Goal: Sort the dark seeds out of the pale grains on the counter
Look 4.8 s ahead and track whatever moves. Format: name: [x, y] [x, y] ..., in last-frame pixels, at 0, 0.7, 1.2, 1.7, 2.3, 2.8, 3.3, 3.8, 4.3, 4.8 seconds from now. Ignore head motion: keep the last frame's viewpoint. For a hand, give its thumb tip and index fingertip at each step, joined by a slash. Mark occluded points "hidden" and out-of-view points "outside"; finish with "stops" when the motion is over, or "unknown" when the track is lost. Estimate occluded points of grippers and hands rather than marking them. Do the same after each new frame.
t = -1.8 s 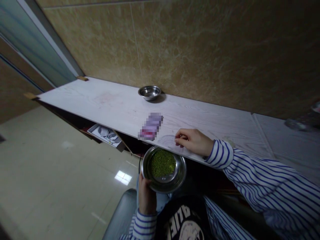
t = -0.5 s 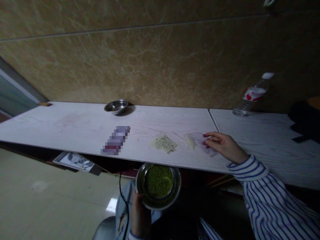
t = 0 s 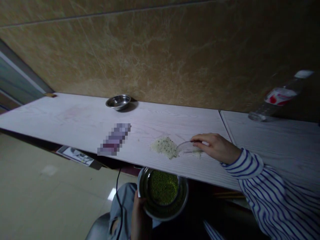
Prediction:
steel bowl of green mung beans: [163, 191] [164, 192] [165, 193] [166, 194] stops
clear plastic protractor: [189, 148] [184, 144] [185, 150] [185, 155] [191, 155] [192, 159] [192, 163] [190, 163] stops
left hand: [145, 194]/[147, 187] [147, 193]/[147, 184] [148, 192]/[149, 185] [148, 194]/[149, 185] [150, 196]/[150, 187] stops
right hand: [193, 144]/[188, 145] [188, 141]/[182, 140] [190, 145]/[183, 145] [188, 149]/[181, 149] [197, 150]/[190, 149] [197, 155]/[190, 154] [198, 158]/[191, 158] [195, 158]/[189, 158] [196, 157]/[190, 156] [194, 158]/[187, 157]

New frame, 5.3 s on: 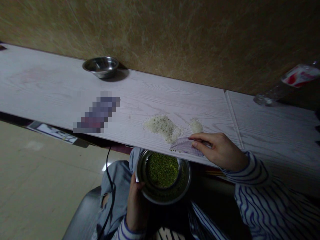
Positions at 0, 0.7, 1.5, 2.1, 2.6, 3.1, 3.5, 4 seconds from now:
right hand: [192, 141]/[184, 139] [191, 142]/[183, 140] [191, 136]/[183, 135] [198, 140]/[191, 139] [195, 138]/[187, 137] [197, 143]/[189, 141] [195, 143]/[187, 141] [199, 141]/[191, 138]

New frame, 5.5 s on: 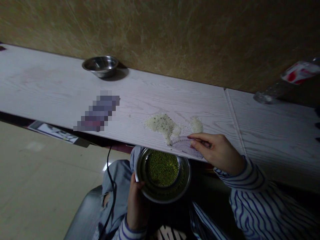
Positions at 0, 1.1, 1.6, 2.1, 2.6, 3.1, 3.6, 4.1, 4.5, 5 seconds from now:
clear plastic protractor: [186, 146] [190, 146] [187, 146] [186, 146] [188, 143] [182, 145] [186, 143] [187, 140] stops
right hand: [192, 142]/[184, 140] [196, 141]/[188, 140] [193, 142]/[185, 140] [192, 142]/[184, 140] [193, 139]/[185, 136] [189, 140]/[181, 137] [192, 138]/[185, 136] stops

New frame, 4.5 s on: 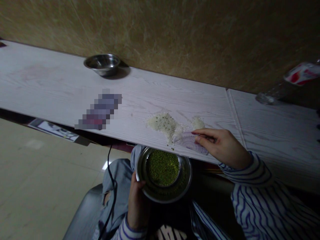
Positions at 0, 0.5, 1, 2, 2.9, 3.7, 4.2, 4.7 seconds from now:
clear plastic protractor: [191, 142] [192, 140] [184, 138] [183, 141] [181, 140] [182, 140] [186, 135] [185, 135]
right hand: [195, 137]/[187, 136] [197, 136]/[189, 135] [190, 134]/[182, 132] [188, 136]/[181, 133] [186, 136]/[178, 133] [186, 135]/[177, 133] [192, 129]/[184, 128] [191, 130]/[183, 129]

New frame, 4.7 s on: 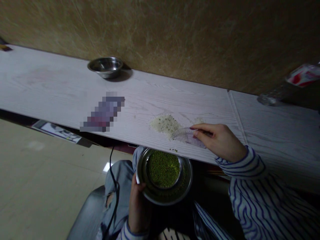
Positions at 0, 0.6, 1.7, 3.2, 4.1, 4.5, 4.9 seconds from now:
clear plastic protractor: [187, 136] [190, 137] [185, 138] [188, 142] [183, 140] [181, 139] [184, 134]
right hand: [194, 131]/[186, 130] [194, 133]/[187, 130] [190, 133]/[181, 131] [192, 136]/[183, 136] [188, 133]/[179, 132] [184, 133]/[175, 132] [188, 127]/[179, 126]

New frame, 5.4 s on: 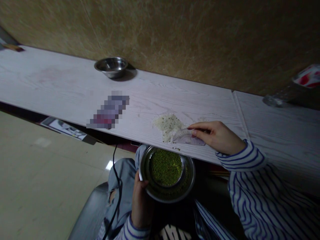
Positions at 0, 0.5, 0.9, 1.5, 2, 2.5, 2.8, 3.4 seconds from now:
clear plastic protractor: [188, 137] [184, 139] [185, 136] [181, 138] [180, 136] [180, 135] [177, 136] [180, 133]
right hand: [192, 132]/[183, 130] [188, 133]/[179, 131] [189, 130]/[181, 128] [184, 132]/[176, 130] [184, 130]/[175, 129] [185, 128]/[177, 127] [180, 130]/[171, 129] [185, 127]/[177, 125]

